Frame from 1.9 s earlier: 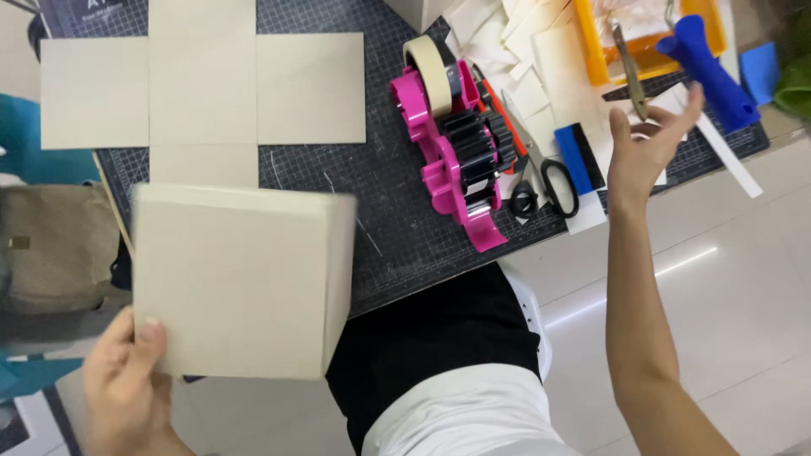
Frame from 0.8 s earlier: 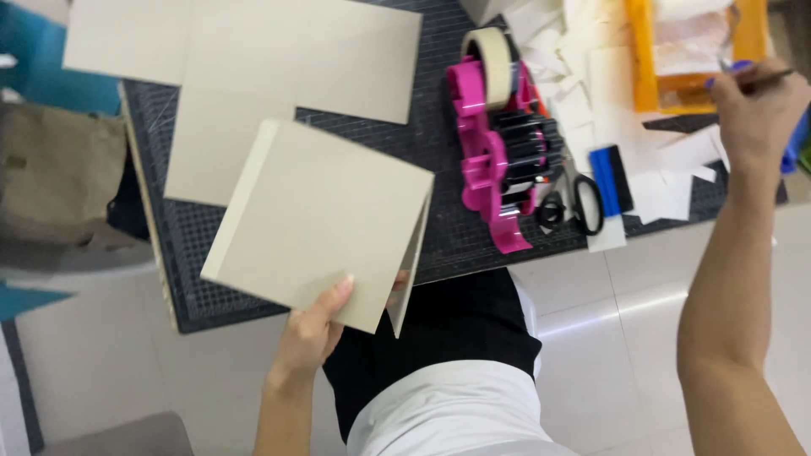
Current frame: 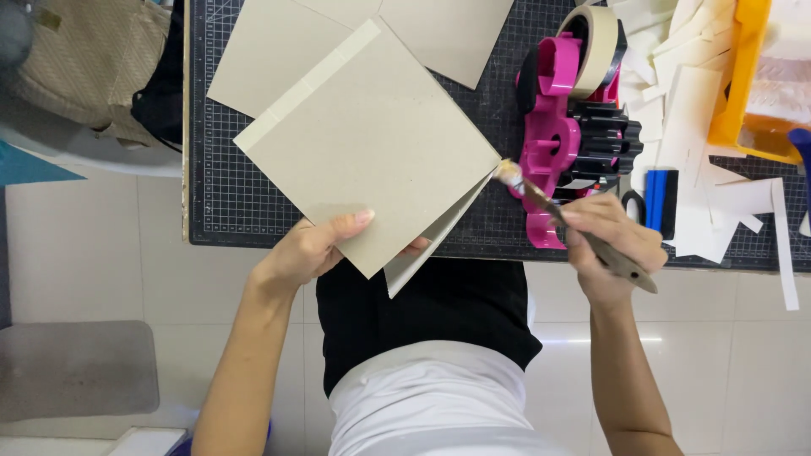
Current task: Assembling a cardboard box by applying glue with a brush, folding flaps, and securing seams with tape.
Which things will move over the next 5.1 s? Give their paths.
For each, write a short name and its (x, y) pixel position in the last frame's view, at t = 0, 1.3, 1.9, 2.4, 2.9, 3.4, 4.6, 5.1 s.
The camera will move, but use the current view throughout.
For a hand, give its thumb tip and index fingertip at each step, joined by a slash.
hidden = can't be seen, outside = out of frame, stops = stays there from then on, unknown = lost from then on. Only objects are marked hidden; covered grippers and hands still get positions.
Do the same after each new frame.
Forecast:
grey cardboard box: (370, 152) (358, 169) (361, 178) (366, 185) (365, 184) (369, 183) stops
wooden-handled glue brush: (577, 228) (548, 266) (470, 363) (451, 379) (456, 373) (456, 383) (606, 217) (460, 385)
left hand: (371, 216)/(414, 218) (369, 222)/(408, 222) (364, 229)/(408, 206) (367, 232)/(411, 220) (367, 235)/(411, 217) (370, 223)/(400, 217) stops
right hand: (564, 219)/(564, 219) (537, 260)/(533, 262) (471, 363)/(463, 360) (455, 366)/(442, 372) (460, 365)/(452, 369) (450, 389)/(443, 386) (598, 204)/(597, 200) (450, 371)/(444, 370)

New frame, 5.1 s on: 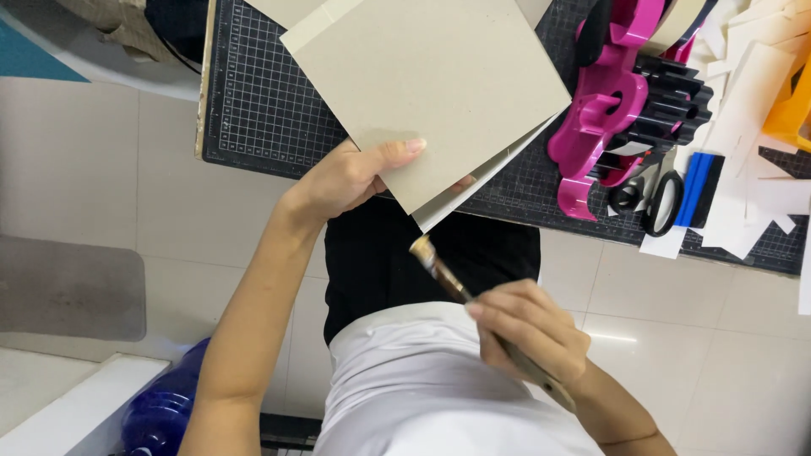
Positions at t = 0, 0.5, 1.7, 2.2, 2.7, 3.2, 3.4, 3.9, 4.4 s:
grey cardboard box: (426, 89) (424, 89) (486, 109) (473, 109) (506, 108) (514, 103) stops
wooden-handled glue brush: (492, 324) outside (564, 206) (526, 208) (555, 200) (562, 197) stops
left hand: (423, 145)/(454, 142) (426, 164)/(441, 135) (533, 177)/(557, 152) (516, 181)/(560, 148) (523, 194)/(563, 149) (529, 194)/(560, 149) (529, 192)/(561, 149) stops
right hand: (479, 311)/(473, 309) outside (506, 232)/(544, 217) (507, 211)/(517, 172) (524, 219)/(539, 204) (534, 217)/(545, 203) stops

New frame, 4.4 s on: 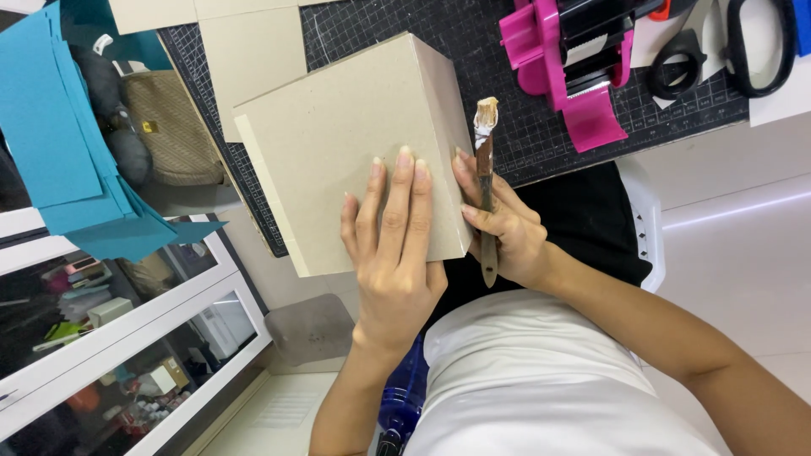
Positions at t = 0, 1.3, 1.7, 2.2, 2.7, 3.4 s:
wooden-handled glue brush: (487, 193) (494, 234) (493, 235) (559, 235) (603, 249) (603, 240)
left hand: (414, 223)/(424, 172) (470, 260)/(439, 191) (467, 262)/(438, 191) (467, 264)/(440, 191) (468, 252)/(434, 187) (447, 242)/(436, 188)
right hand: (460, 230)/(465, 211) (459, 252)/(469, 242) (459, 251)/(471, 246) (584, 298)/(536, 240) (592, 231)/(559, 240) (600, 223)/(576, 244)

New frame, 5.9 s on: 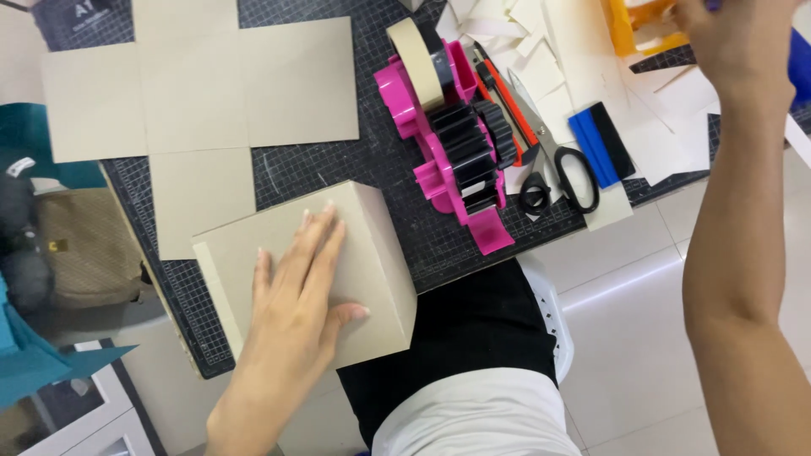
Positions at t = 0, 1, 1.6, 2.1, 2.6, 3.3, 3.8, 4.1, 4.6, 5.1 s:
grey cardboard box: (308, 276) (326, 292) (332, 290) (333, 293) (327, 293) (322, 295) (304, 313) (302, 312) (295, 310) (292, 307)
wooden-handled glue brush: hidden (489, 305) (483, 266) (499, 247) (479, 340) (470, 422) (692, 48) (626, 65) stops
left hand: (359, 307)/(342, 232) (342, 350)/(387, 238) (334, 352)/(387, 241) (336, 350)/(385, 248) (329, 356)/(383, 247) (343, 353)/(379, 248) (361, 328)/(329, 227) (366, 318)/(318, 220) (367, 315)/(312, 215) (365, 317)/(309, 218)

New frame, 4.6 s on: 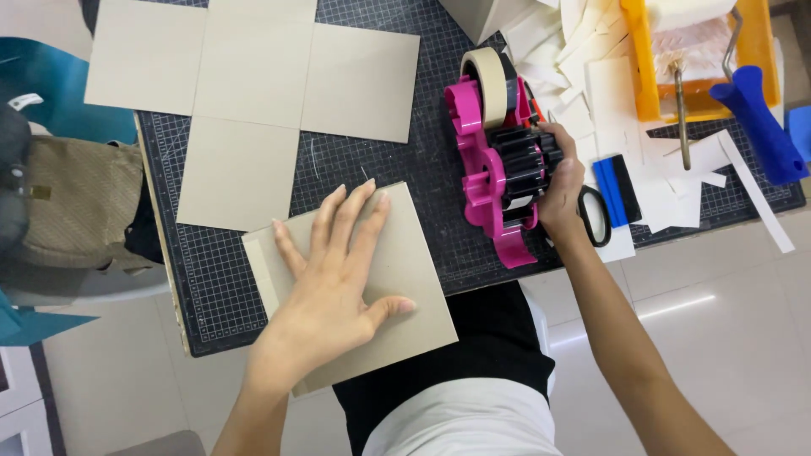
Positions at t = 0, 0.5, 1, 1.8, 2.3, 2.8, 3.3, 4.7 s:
grey cardboard box: (350, 288) (346, 284) (346, 282) (359, 282) (386, 281) stops
right hand: (570, 163)/(542, 127) (543, 116)/(549, 159) (525, 130)/(538, 144) (518, 238)/(522, 227) (525, 233)/(525, 247) (529, 211)/(520, 215) (537, 219)/(532, 221) (544, 198)/(544, 202)

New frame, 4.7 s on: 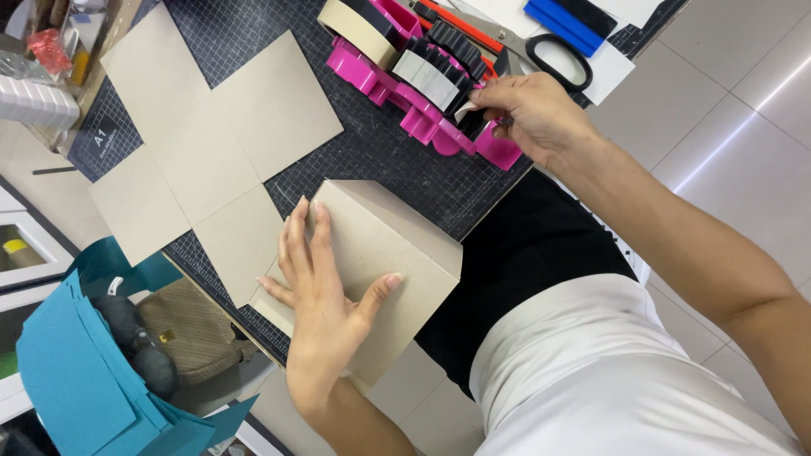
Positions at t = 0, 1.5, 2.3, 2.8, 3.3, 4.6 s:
grey cardboard box: (356, 279) (349, 285) (337, 282) (322, 287) (328, 284) (331, 289)
pink rotary tape dispenser: (422, 76) (417, 90) (424, 117) stops
left hand: (399, 273)/(321, 205) (398, 278)/(322, 209) (399, 269)/(322, 210) (386, 286)/(390, 284) (422, 295)/(407, 279) (438, 293)/(417, 303)
right hand: (469, 97)/(470, 101) (413, 52)/(430, 57) (424, 67)/(442, 64) unknown

